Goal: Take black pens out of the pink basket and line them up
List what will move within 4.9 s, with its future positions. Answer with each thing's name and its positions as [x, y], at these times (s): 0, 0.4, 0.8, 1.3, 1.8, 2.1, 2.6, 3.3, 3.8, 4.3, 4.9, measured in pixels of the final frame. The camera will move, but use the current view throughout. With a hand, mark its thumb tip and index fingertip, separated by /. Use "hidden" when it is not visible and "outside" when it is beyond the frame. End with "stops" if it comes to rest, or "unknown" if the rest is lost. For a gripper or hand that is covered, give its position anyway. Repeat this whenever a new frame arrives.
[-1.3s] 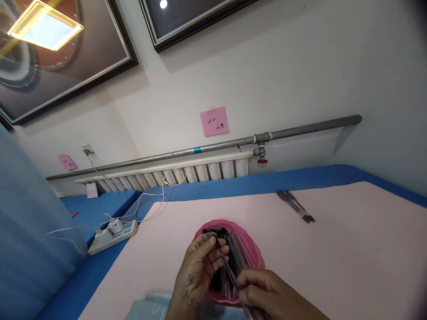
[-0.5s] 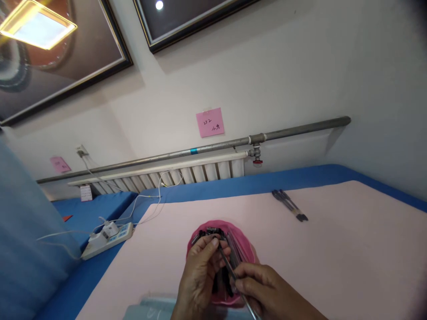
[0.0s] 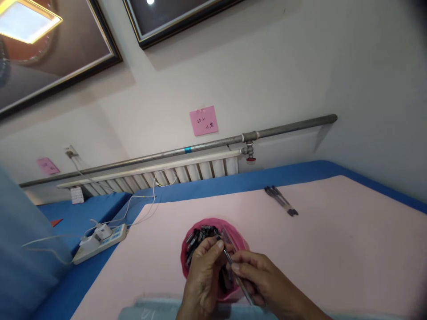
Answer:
clear pen with black grip: [236, 274] [243, 244] [245, 240] [245, 239] [245, 240] [248, 235] [251, 236] [249, 237] [249, 237] [251, 235] [250, 234]
left hand: [224, 239]/[223, 242] [205, 246]/[207, 249] [200, 274]/[212, 274] [219, 288]/[229, 285] [220, 269]/[222, 268] [234, 258]/[227, 257] [234, 256]/[227, 256] [236, 258]/[228, 257] [236, 260]/[230, 258] [237, 256]/[230, 257] [237, 255]/[230, 256]
right hand: [231, 262]/[240, 273] [240, 241]/[242, 247] [242, 236]/[246, 244] [243, 236]/[245, 244] [241, 236]/[246, 245] [244, 234]/[248, 241] [246, 234]/[248, 241] [247, 237]/[246, 241] [247, 236]/[245, 241] [245, 234]/[248, 242] [243, 237]/[244, 244]

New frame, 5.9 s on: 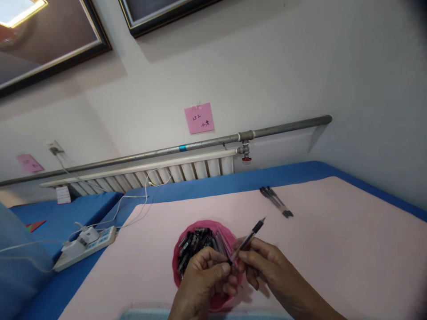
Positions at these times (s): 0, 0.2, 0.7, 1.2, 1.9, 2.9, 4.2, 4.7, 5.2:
left hand: [231, 262]/[224, 263] [232, 262]/[224, 263] [231, 262]/[224, 263] [233, 260]/[226, 263] [181, 252]/[184, 252] [170, 259]/[180, 255] [193, 287]/[202, 280] [192, 285]/[198, 279] [190, 286]/[197, 282]

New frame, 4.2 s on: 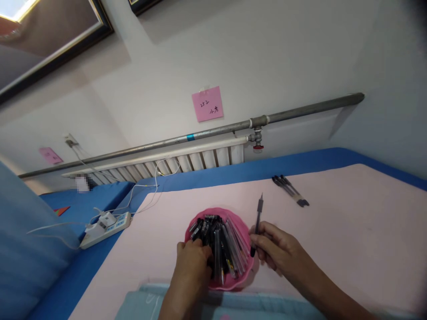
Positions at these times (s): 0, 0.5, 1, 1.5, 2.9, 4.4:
clear pen with black grip: [257, 226] [257, 227] [257, 226] [256, 227] [255, 228] [240, 267]
left hand: [205, 269]/[213, 263] [204, 267]/[210, 262] [202, 268]/[209, 264] [204, 267]/[211, 262] [203, 263]/[211, 265] [203, 232]/[201, 233]
right hand: [252, 233]/[255, 244] [252, 234]/[255, 244] [252, 235]/[255, 244] [251, 235]/[255, 245] [251, 237]/[255, 247] [247, 276]/[245, 284]

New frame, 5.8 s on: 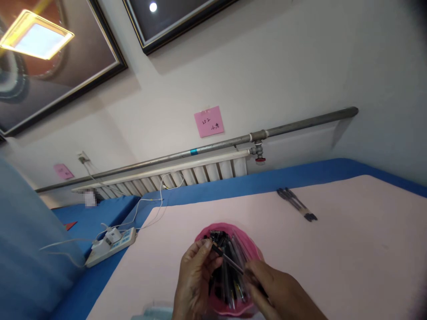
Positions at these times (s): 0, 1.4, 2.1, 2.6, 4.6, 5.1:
clear pen with black grip: [237, 268] [236, 264] [238, 250] [251, 243] [232, 264] [320, 201]
left hand: [212, 239]/[209, 242] [215, 241]/[213, 245] [198, 237]/[198, 235] [211, 270]/[213, 264] [223, 247]/[221, 242] unknown
right hand: [250, 283]/[246, 283] [251, 276]/[249, 285] [249, 264]/[245, 269] [254, 253]/[251, 256] [248, 283]/[245, 288] [332, 212]/[324, 214]

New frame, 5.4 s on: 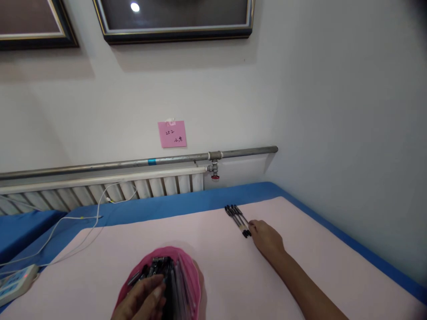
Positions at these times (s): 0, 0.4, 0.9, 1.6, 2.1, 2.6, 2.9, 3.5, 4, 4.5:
clear pen barrel: hidden hidden hidden hidden hidden [160, 279] [149, 293] [150, 294] [150, 296] [150, 290]
thin black ink refill: hidden hidden hidden hidden hidden [122, 261] [116, 268] [115, 266] [115, 267] [126, 262]
right hand: [246, 224]/[249, 225] [241, 225]/[236, 225] [167, 257]/[160, 259] [186, 234]/[181, 240] [173, 283]/[172, 291] [173, 289]/[164, 294] [168, 301]/[157, 310] [168, 300]/[157, 308] [167, 298]/[158, 308] [161, 289]/[151, 300]

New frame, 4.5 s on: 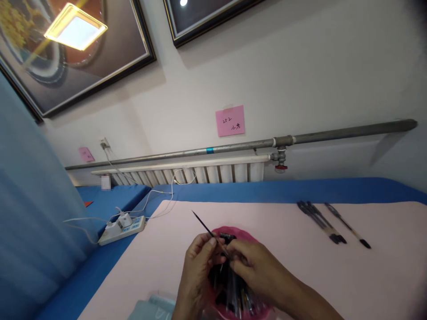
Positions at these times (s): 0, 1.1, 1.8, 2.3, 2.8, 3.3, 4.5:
clear pen barrel: [230, 258] [251, 229] [252, 228] [238, 241] [226, 260] [224, 258] [234, 237]
black pen grip piece: hidden hidden hidden [208, 243] [200, 236] [207, 239] hidden
left hand: [219, 237]/[218, 238] [204, 243]/[206, 244] [220, 291]/[224, 286] [208, 240]/[206, 238] [201, 235]/[198, 233] [209, 237]/[206, 237] [219, 285]/[228, 292]
right hand: [238, 261]/[231, 266] [249, 229]/[248, 228] [251, 228]/[249, 227] [242, 249]/[237, 247] [238, 272]/[229, 272] [236, 271]/[227, 271] [237, 243]/[233, 239]

